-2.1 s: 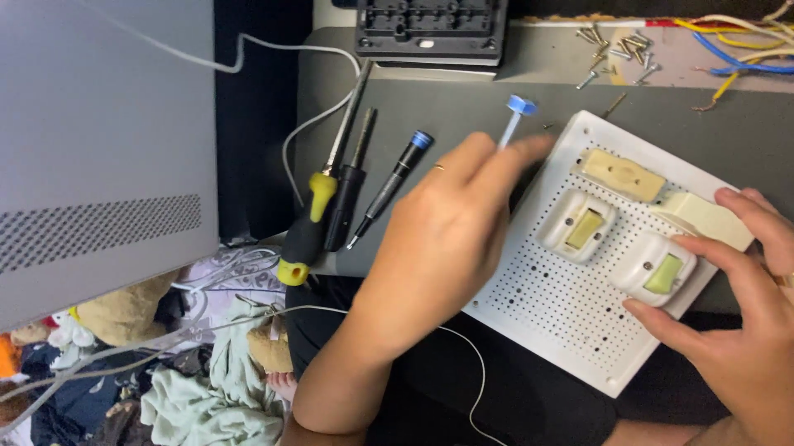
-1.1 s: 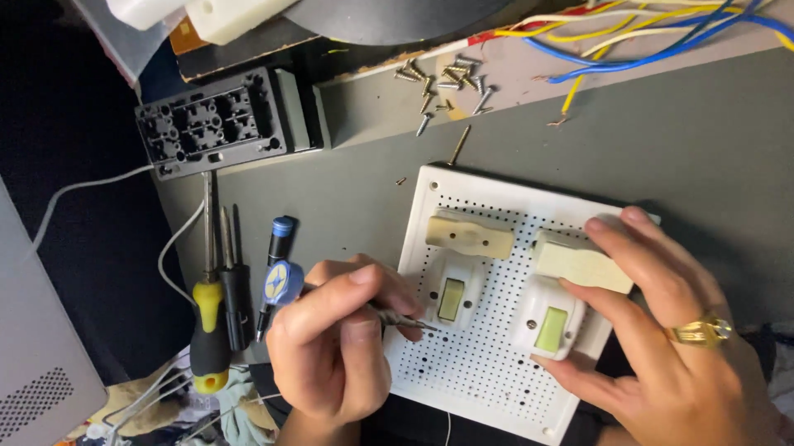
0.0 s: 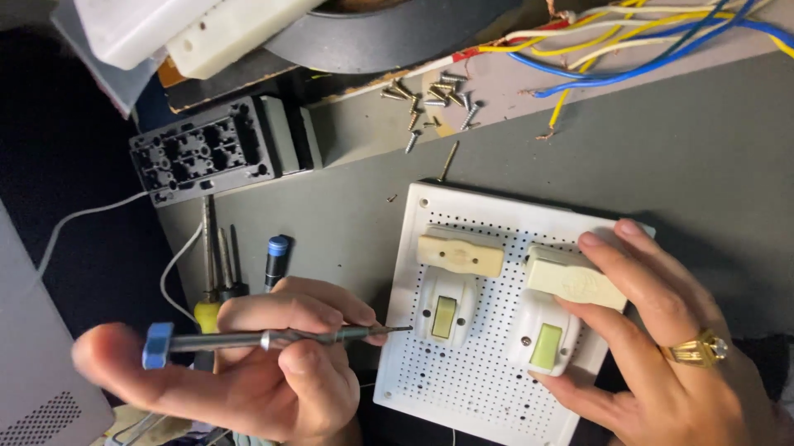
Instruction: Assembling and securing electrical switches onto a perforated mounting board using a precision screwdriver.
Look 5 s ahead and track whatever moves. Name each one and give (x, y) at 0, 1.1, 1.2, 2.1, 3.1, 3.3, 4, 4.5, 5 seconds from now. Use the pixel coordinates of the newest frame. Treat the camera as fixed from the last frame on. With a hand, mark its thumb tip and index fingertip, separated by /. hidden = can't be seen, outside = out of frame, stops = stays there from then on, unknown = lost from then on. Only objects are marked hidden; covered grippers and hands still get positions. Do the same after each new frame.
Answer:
precision screwdriver with wide blue cap: (279, 338) (468, 441) (470, 438) outside outside outside (552, 383) (538, 382) (523, 383)
left hand: (295, 349)/(102, 375) outside/(508, 398) (501, 444)/(522, 389) outside/(579, 398) outside/(568, 396) outside/(558, 404) (508, 356)/(549, 333) (530, 350)/(602, 353) (508, 333)/(614, 369)
right hand: (542, 364)/(576, 307) (539, 363)/(565, 303) (539, 362)/(565, 302) (548, 353)/(567, 301) (553, 362)/(573, 304) (549, 356)/(571, 304) (547, 355)/(580, 303) (553, 349)/(571, 297) (554, 358)/(578, 297)

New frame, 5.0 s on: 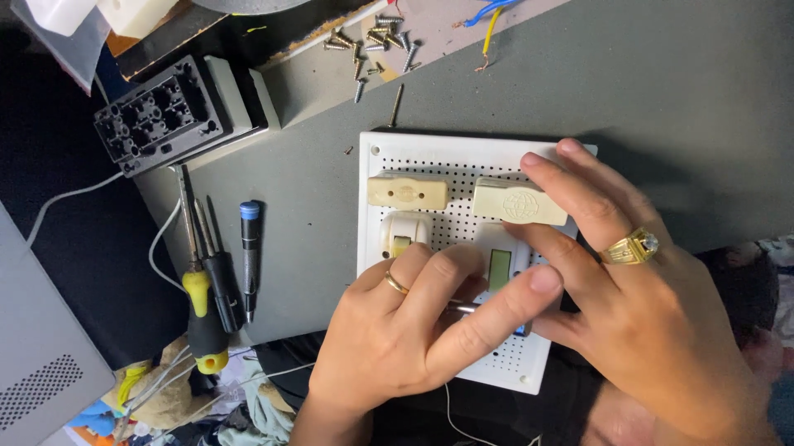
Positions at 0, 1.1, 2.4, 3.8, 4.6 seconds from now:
precision screwdriver with wide blue cap: (466, 307) (392, 330) (367, 328) hidden hidden
long brass screw: hidden (457, 293) (440, 296) (436, 292) (431, 293)
left hand: (458, 267)/(542, 280) (416, 279)/(420, 282) (409, 280)/(411, 294) (391, 282)/(403, 286) (394, 278)/(403, 291)

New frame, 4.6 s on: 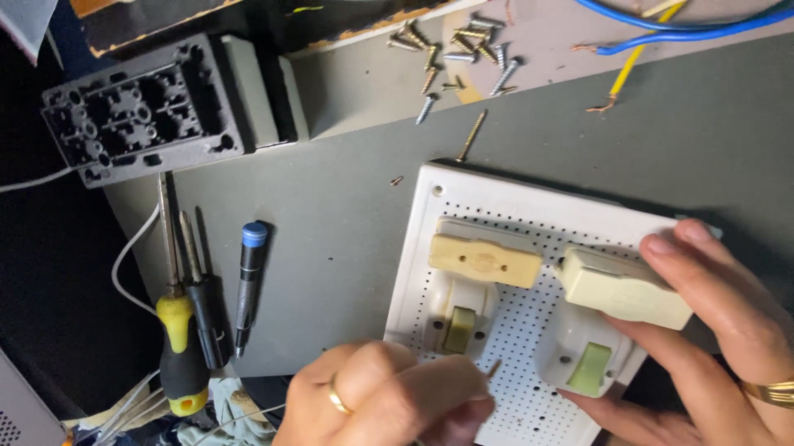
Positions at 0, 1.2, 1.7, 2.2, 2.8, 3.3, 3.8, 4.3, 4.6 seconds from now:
precision screwdriver with wide blue cap: hidden (406, 433) outside outside outside outside outside outside outside
long brass screw: (493, 369) (481, 362) (359, 341) (455, 364) (542, 384) (551, 375) (560, 366) (568, 358) (568, 358)
left hand: (474, 373)/(488, 395) (452, 389)/(473, 399) (342, 381)/(189, 390) outside/(302, 400) (534, 429)/(542, 420) (538, 384)/(568, 392) (568, 444)/(614, 405) outside outside
right hand: (571, 377)/(615, 297) (585, 380)/(626, 318) (574, 376)/(616, 302) (569, 373)/(617, 303) (552, 400)/(608, 313) (649, 383)/(591, 301) (624, 390)/(593, 317) (571, 382)/(616, 313) (580, 394)/(622, 311)

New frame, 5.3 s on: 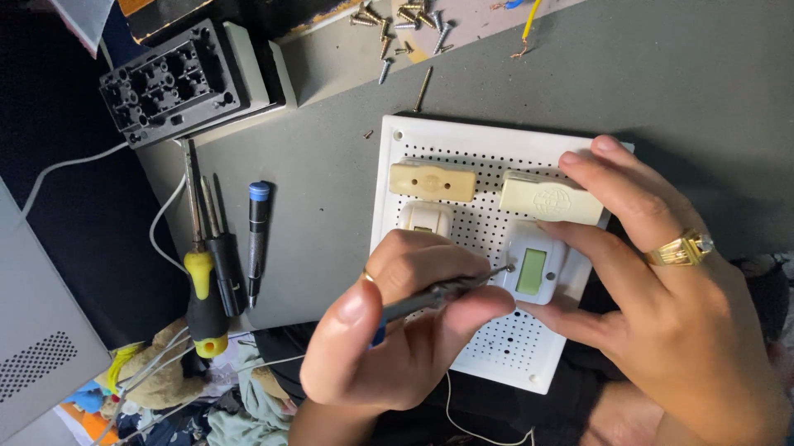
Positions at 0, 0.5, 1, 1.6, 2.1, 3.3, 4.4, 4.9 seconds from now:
precision screwdriver with wide blue cap: (437, 294) (424, 312) (448, 324) (490, 364) (512, 370) (507, 363) (526, 359) (516, 345)
left hand: (495, 307)/(362, 306) (487, 321)/(342, 337) (508, 325)/(486, 282) (526, 381)/outside (537, 431)/outside outside/(508, 411) (540, 445)/(536, 307) (530, 441)/(522, 300)
right hand: (515, 291)/(551, 222) (516, 288)/(553, 226) (526, 285)/(547, 226) (523, 286)/(543, 235) (525, 288)/(550, 236) (517, 291)/(545, 233) (528, 301)/(546, 231) (522, 284)/(547, 231)

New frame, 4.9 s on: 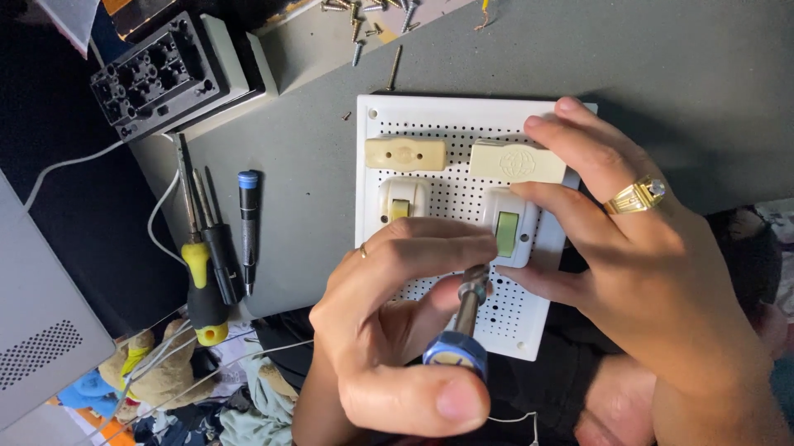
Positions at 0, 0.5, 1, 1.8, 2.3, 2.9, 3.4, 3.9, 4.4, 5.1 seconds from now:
precision screwdriver with wide blue cap: (471, 292) (473, 284) (481, 290) (428, 271) (457, 286) (438, 281) (431, 252) (435, 241) (440, 237) (452, 233)
left hand: (479, 373)/(482, 255) (472, 321)/(497, 245) (477, 357)/(504, 260) (413, 247)/(465, 235) (443, 270)/(477, 235) (415, 262)/(469, 241) (423, 261)/(454, 240) (410, 259)/(454, 227) (412, 261)/(457, 229) (436, 264)/(478, 244)
right hand: (495, 251)/(516, 197) (497, 248)/(518, 191) (499, 248)/(523, 194) (491, 253)/(513, 195) (496, 238)/(510, 200) (490, 251)/(514, 201) (487, 257)/(524, 201) (494, 250)/(519, 191) (497, 246)/(518, 190) (479, 237)/(509, 199)

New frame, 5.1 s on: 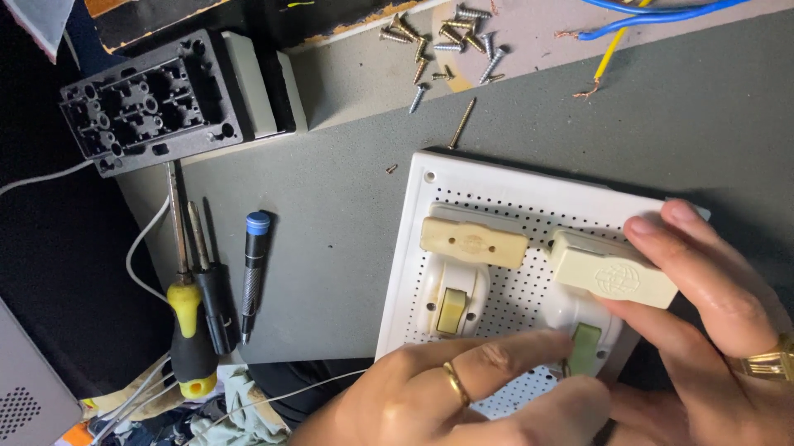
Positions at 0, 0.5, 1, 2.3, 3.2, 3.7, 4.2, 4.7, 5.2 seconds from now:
precision screwdriver with wide blue cap: (564, 378) outside outside outside outside outside outside outside outside
left hand: (551, 431)/(599, 397) outside/(615, 411) outside/(645, 434) outside outside outside outside outside outside/(656, 444)
right hand: (565, 348)/(600, 298) (574, 377)/(608, 306) (587, 378)/(627, 308) (630, 414)/(620, 319) (608, 362)/(636, 328) (583, 384)/(624, 314) (585, 355)/(623, 310) (584, 366)/(622, 308) (578, 368)/(619, 306)

